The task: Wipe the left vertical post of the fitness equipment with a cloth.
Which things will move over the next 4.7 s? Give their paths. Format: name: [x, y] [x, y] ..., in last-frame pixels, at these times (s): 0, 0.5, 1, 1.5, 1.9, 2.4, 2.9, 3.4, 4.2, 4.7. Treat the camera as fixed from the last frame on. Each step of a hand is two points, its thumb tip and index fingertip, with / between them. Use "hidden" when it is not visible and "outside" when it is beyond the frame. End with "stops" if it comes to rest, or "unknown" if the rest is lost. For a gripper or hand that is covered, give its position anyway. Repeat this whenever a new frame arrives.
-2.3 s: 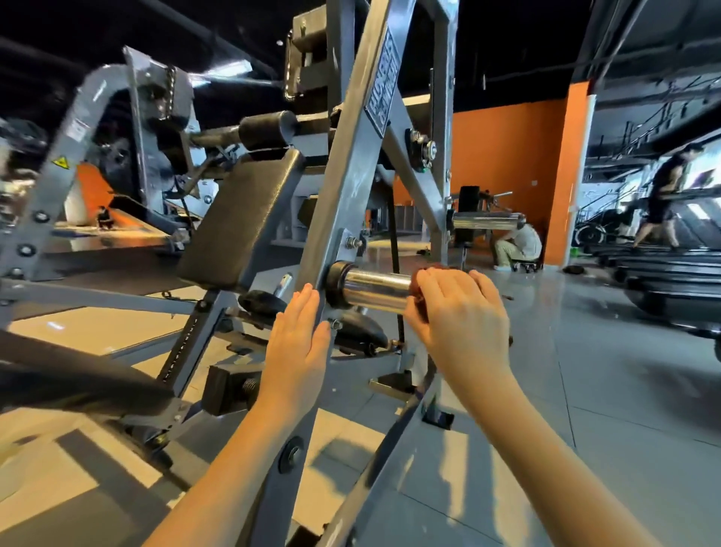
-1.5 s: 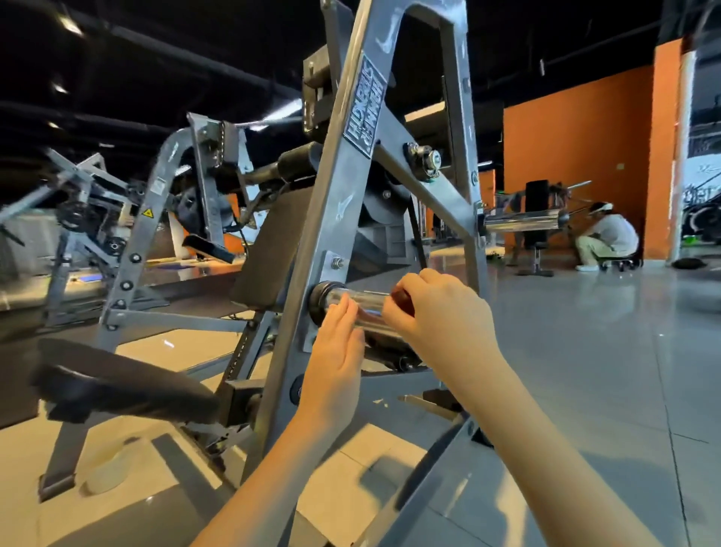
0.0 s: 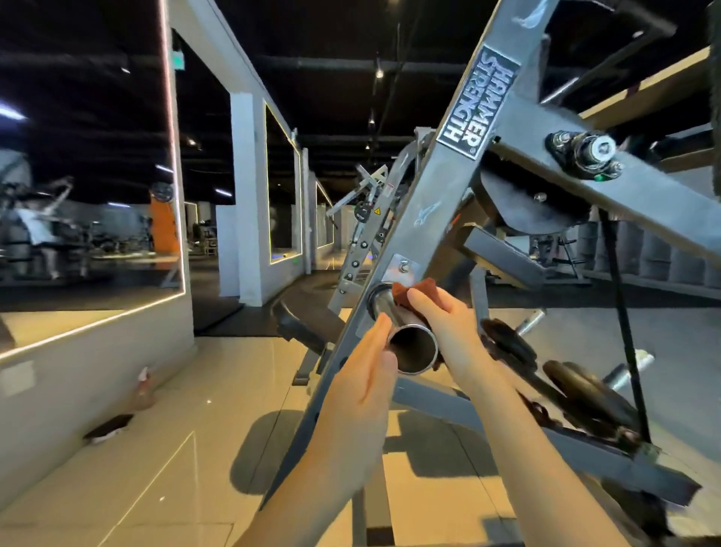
reddish-brown cloth: [415, 292] [404, 290] [413, 310] [408, 309] [408, 299] [407, 294] [417, 317] [429, 327] [428, 333] [417, 315]
right hand: [405, 290]/[399, 294] [392, 279]/[393, 289] [400, 290]/[392, 294] [399, 284]/[385, 290] [407, 283]/[394, 280] [402, 273]/[397, 279] [406, 294]/[399, 290] [421, 300]/[411, 296] [420, 304]/[412, 300] [414, 287]/[405, 286]

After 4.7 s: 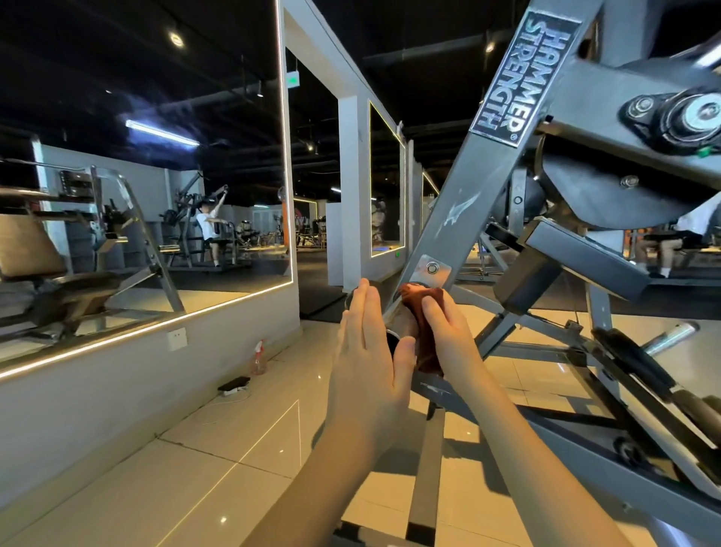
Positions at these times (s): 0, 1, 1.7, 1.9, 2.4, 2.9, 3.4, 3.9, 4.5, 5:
reddish-brown cloth: [421, 321] [414, 327] [481, 420] [511, 370] [467, 208] [441, 233] [443, 233] [442, 229] [438, 223] [462, 173]
left hand: [412, 334]/[373, 280] [401, 331]/[376, 287] [487, 444]/[466, 380] [487, 395]/[462, 349] [458, 287]/[431, 253] [453, 292]/[431, 258] [452, 297]/[425, 255] [453, 299]/[426, 256] [452, 291]/[426, 254] [460, 278]/[432, 248]
right hand: [421, 292]/[410, 291] [406, 301]/[399, 300] [480, 382]/[472, 372] [515, 340]/[516, 322] [463, 239]/[462, 212] [442, 263]/[429, 235] [449, 250]/[439, 238] [450, 245]/[443, 226] [448, 252]/[432, 231] [465, 198]/[459, 173]

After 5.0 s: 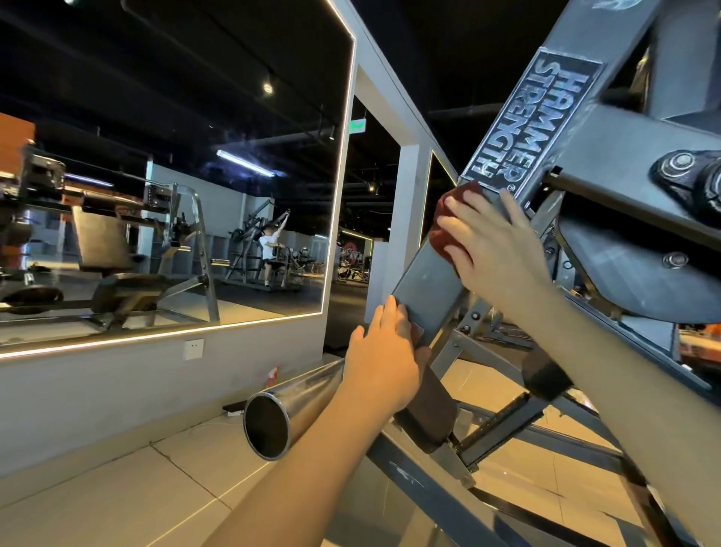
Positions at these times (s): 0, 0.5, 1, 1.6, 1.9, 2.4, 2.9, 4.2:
reddish-brown cloth: [449, 220] [418, 254] [421, 262] [464, 217] [452, 237] [459, 224] [572, 150] outside
left hand: [429, 342]/[406, 300] [423, 336]/[403, 295] [424, 335]/[404, 297] [438, 318]/[414, 273] [442, 319]/[420, 267] [451, 302]/[431, 251] [500, 244]/[484, 198] outside/[718, 164]
right hand: [450, 248]/[447, 220] [423, 297]/[414, 265] [418, 299]/[413, 274] [460, 248]/[462, 217] [453, 266]/[452, 238] [455, 265]/[453, 235] [569, 144]/[590, 106] outside

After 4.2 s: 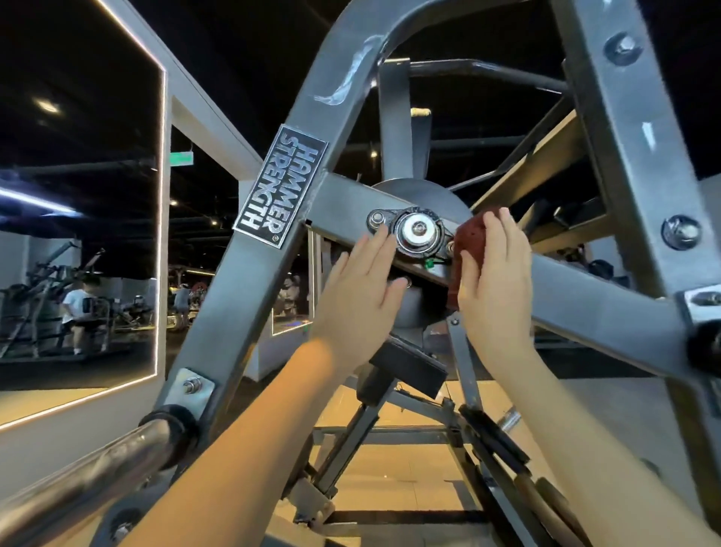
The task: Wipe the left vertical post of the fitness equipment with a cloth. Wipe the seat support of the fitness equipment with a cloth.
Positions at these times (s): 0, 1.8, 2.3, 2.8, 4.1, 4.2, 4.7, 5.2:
reddish-brown cloth: [467, 254] [610, 345] [614, 353] [490, 531] outside outside outside outside
left hand: [400, 269]/[393, 222] [502, 318]/[497, 285] [523, 349]/[517, 310] [417, 509]/[406, 459] outside/[247, 513] outside/[246, 511] [271, 546]/[262, 526] [236, 541]/[230, 533]
right hand: [463, 248]/[484, 216] [612, 341]/[630, 301] [616, 348]/[627, 321] [494, 519]/[487, 478] outside/[275, 515] outside/[280, 526] outside/[271, 520] outside/[269, 516]

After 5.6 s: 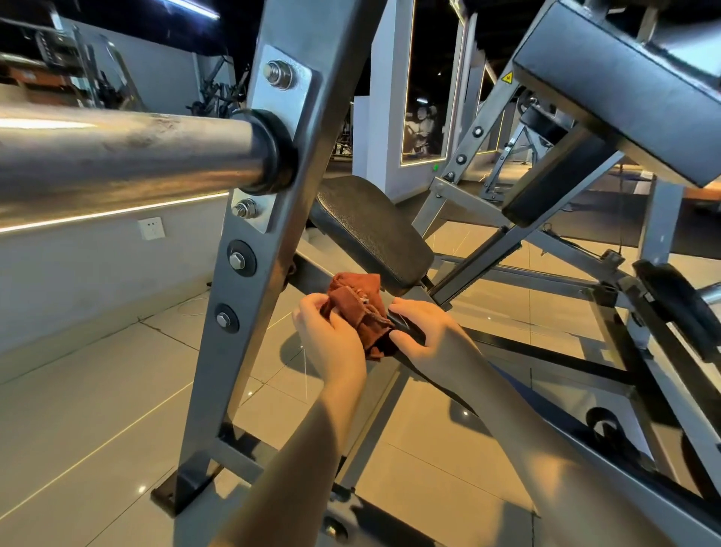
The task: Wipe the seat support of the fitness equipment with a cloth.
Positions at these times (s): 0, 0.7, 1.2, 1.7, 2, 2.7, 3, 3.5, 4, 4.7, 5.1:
reddish-brown cloth: [359, 310] [367, 301] [370, 306] [358, 311] [338, 297] [359, 314] [355, 306] [359, 308] [351, 303] [389, 327] [349, 295]
left hand: [326, 305]/[326, 294] [373, 305]/[336, 283] [372, 311]/[341, 289] [350, 309]/[332, 299] [325, 294]/[310, 289] [353, 309]/[333, 295] [359, 310]/[336, 294] [361, 311]/[334, 290] [351, 306]/[328, 290] [400, 337]/[370, 311] [359, 301]/[332, 285]
right hand: [391, 327]/[388, 300] [389, 321]/[384, 287] [389, 324]/[381, 289] [392, 322]/[385, 291] [392, 321]/[384, 292] [393, 324]/[383, 294] [394, 318]/[384, 293] [392, 322]/[384, 294] [392, 317]/[382, 292] [409, 327]/[397, 299] [410, 331]/[399, 301]

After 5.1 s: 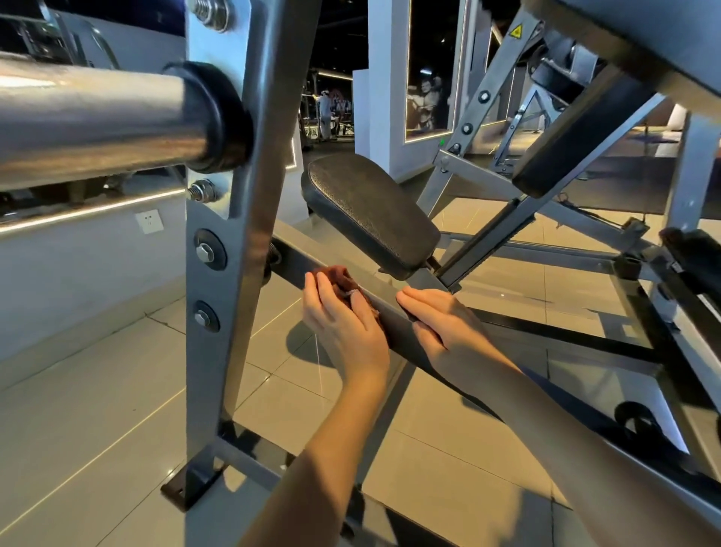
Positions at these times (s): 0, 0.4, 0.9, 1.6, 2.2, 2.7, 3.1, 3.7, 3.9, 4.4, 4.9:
reddish-brown cloth: [340, 284] [357, 301] [380, 405] [360, 501] [346, 498] [346, 507] [336, 499] [321, 479] [340, 502] [314, 470] [319, 490]
left hand: [351, 291]/[321, 274] [365, 302]/[337, 282] [375, 384]/[370, 378] [357, 486]/[358, 486] [347, 465]/[347, 471] [343, 494]/[349, 485] [338, 483]/[339, 472] [324, 452]/[322, 446] [346, 476]/[343, 474] [318, 444]/[316, 446] [317, 479]/[319, 462]
right hand: [409, 321]/[396, 288] [411, 322]/[398, 288] [415, 376]/[406, 363] [377, 516]/[374, 508] [377, 514]/[377, 492] [378, 508]/[380, 491] [377, 504]/[383, 493] [377, 505]/[382, 500] [378, 504]/[382, 498] [377, 505]/[384, 493] [357, 514]/[372, 490]

